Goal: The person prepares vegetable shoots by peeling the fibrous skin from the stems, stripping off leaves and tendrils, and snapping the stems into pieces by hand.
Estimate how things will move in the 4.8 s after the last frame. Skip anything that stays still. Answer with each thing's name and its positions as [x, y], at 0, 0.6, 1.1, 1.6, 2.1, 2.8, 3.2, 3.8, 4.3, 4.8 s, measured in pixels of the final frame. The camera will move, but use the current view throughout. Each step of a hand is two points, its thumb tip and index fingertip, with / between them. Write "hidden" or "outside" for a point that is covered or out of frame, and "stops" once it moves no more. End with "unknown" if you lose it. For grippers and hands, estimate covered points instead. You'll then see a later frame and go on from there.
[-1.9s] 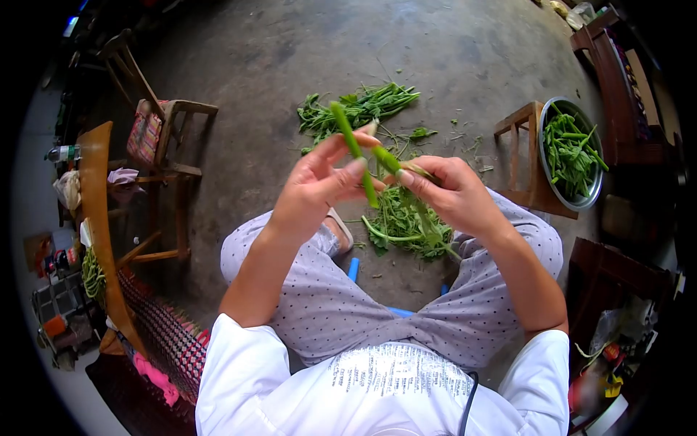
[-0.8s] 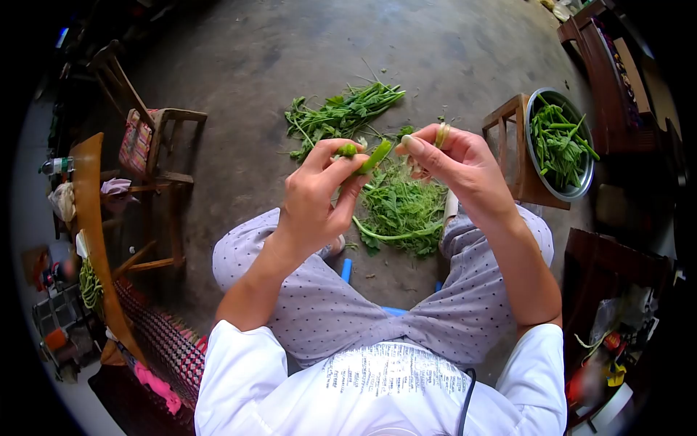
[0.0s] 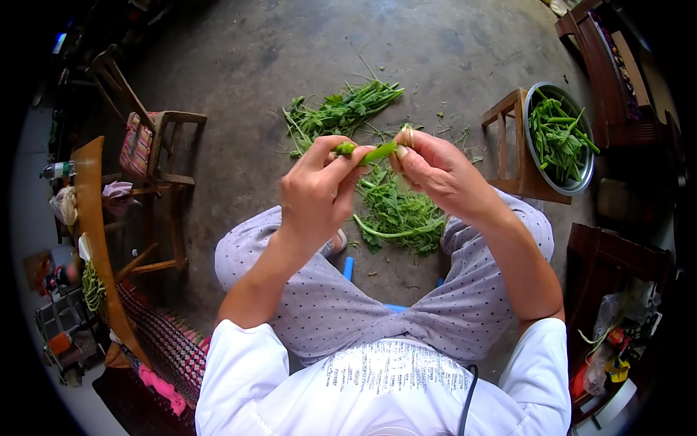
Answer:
green stem piece: [376, 155] [377, 156] [362, 137] [374, 147] [375, 149] [373, 149] [352, 129] [340, 150] [352, 160] [353, 168]
leafy vegetable shoot: [345, 148] [349, 149] [339, 138] [352, 152] [349, 150] [340, 144] [364, 180] [363, 190] [366, 186] [380, 205]
left hand: [360, 167]/[366, 150] [362, 173]/[375, 157] [360, 162]/[367, 143] [378, 177]/[378, 158] [373, 176]/[373, 153] [368, 169]/[366, 148] [361, 158]/[366, 136] [336, 150]/[353, 139] [348, 166]/[368, 155] [341, 163]/[369, 159]
right hand: [398, 153]/[396, 168] [399, 135]/[404, 156] [389, 160]/[394, 170] [392, 135]/[388, 130] [395, 137]/[389, 137] [393, 133]/[390, 138] [397, 142]/[384, 143] [419, 170]/[422, 150] [392, 178]/[393, 156] [403, 145]/[398, 135]

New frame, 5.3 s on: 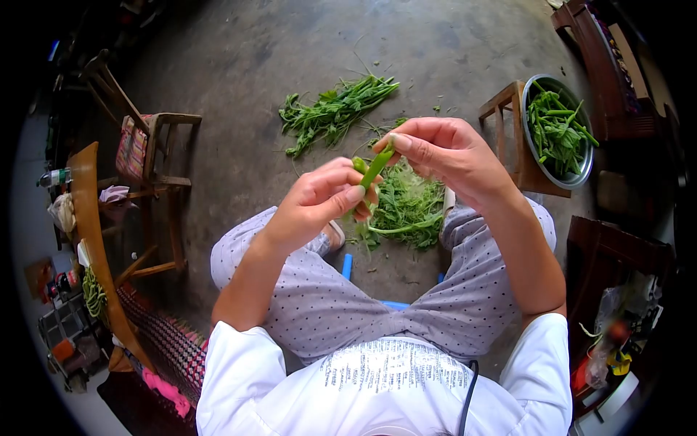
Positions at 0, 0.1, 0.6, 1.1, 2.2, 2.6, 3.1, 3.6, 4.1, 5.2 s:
green stem piece: [376, 167] [375, 168] [346, 149] [399, 162] hidden hidden hidden hidden hidden hidden
leafy vegetable shoot: [360, 167] [350, 157] [368, 177] [372, 177] [400, 182] [395, 177] [389, 212] [337, 183] [365, 186] [360, 146]
left hand: [362, 193]/[374, 197] [361, 188]/[371, 187] [342, 162]/[360, 165] [374, 193]/[376, 198] [392, 168]/[391, 162] [377, 166]/[382, 147] [348, 152]/[368, 145] [281, 133]/[303, 118] [325, 144]/[344, 142] [345, 157]/[352, 143]
right hand: [397, 142]/[382, 147] [398, 143]/[385, 149] [399, 166]/[407, 169] [443, 133]/[434, 130] [415, 170]/[415, 165] [396, 158]/[398, 155] [408, 172]/[413, 167] [456, 169]/[457, 166] [374, 180]/[369, 169] [362, 165]/[367, 159]

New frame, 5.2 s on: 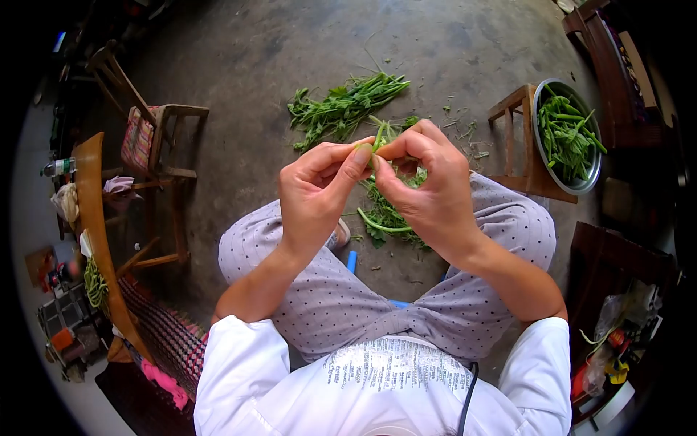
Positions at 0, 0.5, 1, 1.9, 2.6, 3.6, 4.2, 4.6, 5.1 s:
leafy vegetable shoot: [378, 144] [369, 144] [310, 127] [352, 139] [369, 137] [307, 129] [317, 147] [352, 147] [358, 152]
left hand: [363, 154]/[370, 141] [353, 143]/[358, 129] [235, 122]/[250, 100] [331, 145]/[336, 128] [346, 149]/[351, 135] [229, 126]/[234, 107] [252, 130]/[262, 113] [339, 148]/[351, 140] [355, 154]/[361, 147]
right hand: [380, 163]/[384, 157] [385, 150]/[393, 144] [452, 141]/[459, 139] [362, 161]/[357, 144] [367, 151]/[367, 155] [463, 142]/[464, 138] [374, 182]/[368, 168] [371, 173]/[370, 171] [385, 171]/[385, 168]

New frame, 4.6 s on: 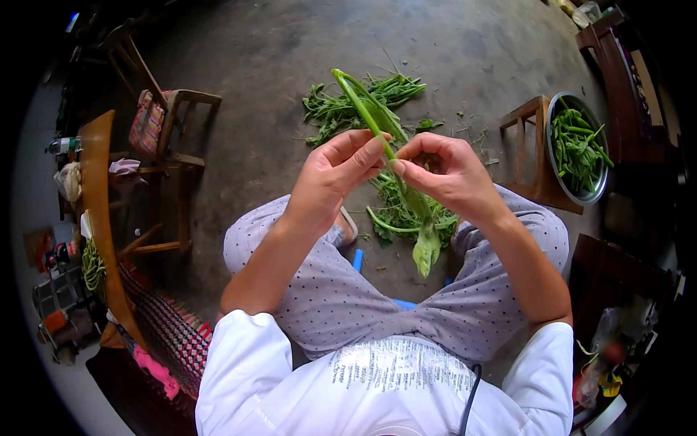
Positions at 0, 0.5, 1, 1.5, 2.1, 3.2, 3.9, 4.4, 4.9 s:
leafy vegetable shoot: [381, 140] [387, 144] [385, 139] [387, 138] [387, 142] [389, 141] [413, 150] [383, 150] [387, 138]
left hand: [369, 139]/[379, 133] [385, 146]/[390, 140] [391, 151]/[390, 146] [392, 153]/[391, 146] [388, 147]/[392, 141] [392, 148]/[396, 142] [398, 172]/[405, 172] [381, 160]/[392, 160] [386, 150]/[392, 141]
right hand: [398, 167]/[396, 165] [413, 165]/[411, 163] [411, 170]/[412, 165] [412, 168]/[413, 162] [417, 167]/[416, 159] [428, 151]/[427, 147] [597, 94]/[583, 71] [610, 107]/[599, 88] [413, 169]/[410, 163]

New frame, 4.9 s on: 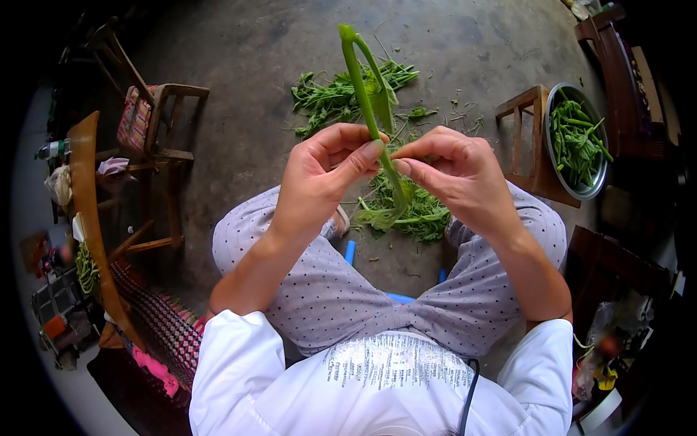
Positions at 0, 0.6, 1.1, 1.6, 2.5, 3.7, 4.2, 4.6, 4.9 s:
leafy vegetable shoot: [375, 133] [376, 133] [377, 130] [376, 148] [399, 144] [389, 133] [335, 131] [212, 112] [267, 129]
shoot tip with small leaves: hidden hidden hidden hidden hidden hidden hidden [369, 189] [407, 153]
left hand: [373, 147]/[380, 135] [378, 149]/[383, 138] [365, 145]/[374, 143] [369, 161]/[383, 161] [367, 143]/[375, 127] [371, 120]/[380, 99] [297, 92]/[309, 71] [165, 102]/[167, 82] [231, 111]/[251, 90]
right hand: [403, 167]/[400, 160] [403, 167]/[405, 159] [558, 82]/[535, 61] [589, 81]/[573, 66] [416, 161]/[416, 145] [409, 158]/[412, 145] [394, 187]/[397, 180] [398, 204]/[399, 198] [411, 168]/[409, 156]

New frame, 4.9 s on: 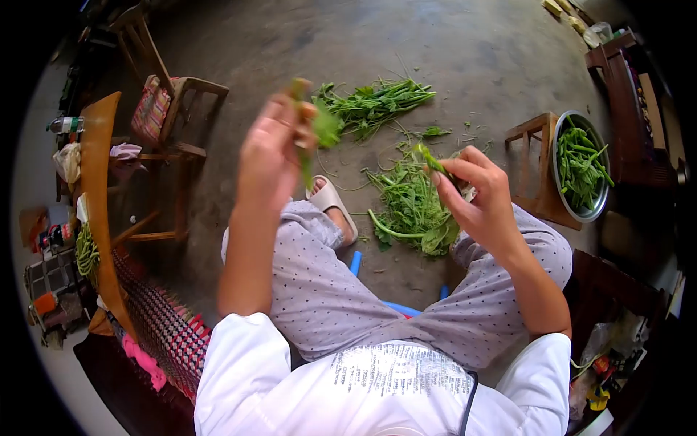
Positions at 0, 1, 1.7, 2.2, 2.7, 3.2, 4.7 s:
leafy vegetable shoot: [310, 129] [420, 193] [423, 206] [407, 187] [401, 184] [419, 188] [396, 129]
shoot tip with small leaves: [436, 166] [409, 140] hidden hidden [383, 131] [396, 140] hidden
left hand: [278, 105]/[297, 89] [430, 168]/[438, 156] [428, 171]/[443, 175] [401, 148]/[419, 154] [400, 147]/[411, 144] [427, 171]/[428, 162] [352, 106]/[363, 97]
right hand: [439, 179]/[438, 168] [459, 158]/[461, 143] [460, 157]/[468, 151] [439, 206]/[445, 191] [487, 159]/[474, 147] [449, 160]/[455, 147] [438, 178]/[431, 179]

